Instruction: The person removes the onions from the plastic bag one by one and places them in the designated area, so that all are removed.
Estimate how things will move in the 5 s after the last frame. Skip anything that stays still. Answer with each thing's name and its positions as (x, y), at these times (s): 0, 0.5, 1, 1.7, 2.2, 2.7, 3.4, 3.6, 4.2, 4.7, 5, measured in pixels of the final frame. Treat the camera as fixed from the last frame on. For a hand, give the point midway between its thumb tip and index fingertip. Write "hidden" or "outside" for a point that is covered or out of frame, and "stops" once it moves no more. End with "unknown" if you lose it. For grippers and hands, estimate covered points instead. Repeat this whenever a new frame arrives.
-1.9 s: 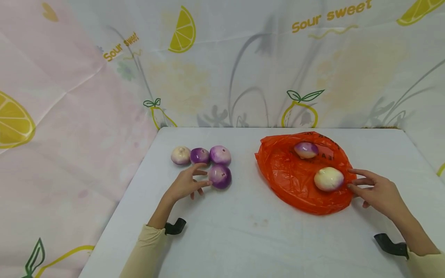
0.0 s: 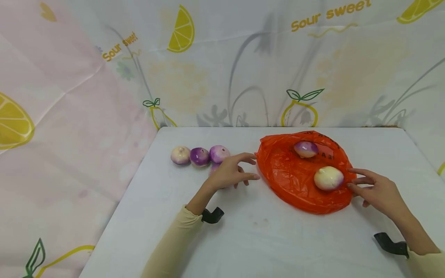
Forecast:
pale white onion: (329, 178) (329, 178) (329, 178) (329, 178) (330, 179) (320, 176) (270, 158) (255, 158) (217, 158) (197, 165) (197, 172)
left hand: (255, 168) (282, 171) (300, 171) (318, 174) (324, 178) (313, 173) (263, 158) (248, 158) (211, 159) (189, 167) (188, 173)

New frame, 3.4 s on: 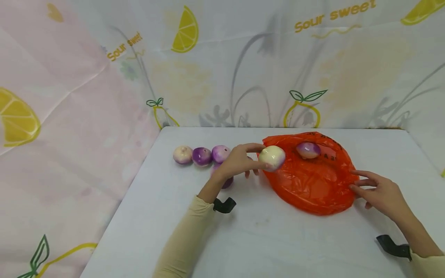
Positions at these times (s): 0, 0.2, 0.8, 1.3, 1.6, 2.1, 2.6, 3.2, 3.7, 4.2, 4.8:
pale white onion: (272, 158) (258, 158) (220, 158) (200, 165) (199, 171) (200, 174) (200, 176) stops
left hand: (265, 159) (251, 158) (213, 158) (191, 166) (190, 172) (191, 175) (192, 176) (193, 170) (215, 165) (249, 163) (279, 158)

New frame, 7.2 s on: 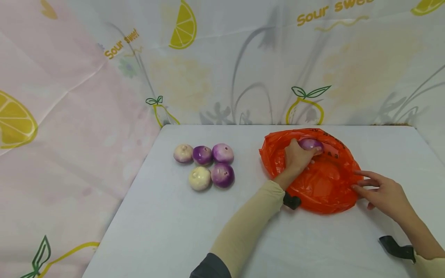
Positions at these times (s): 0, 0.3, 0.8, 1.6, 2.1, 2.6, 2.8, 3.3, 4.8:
oval purple onion: (311, 147) (311, 147) (310, 149) (304, 156) (295, 161) (270, 160) (254, 158) (210, 161) hidden
left hand: (309, 145) (309, 146) (308, 147) (300, 153) (289, 159) (261, 156) (244, 154) (200, 158) unknown

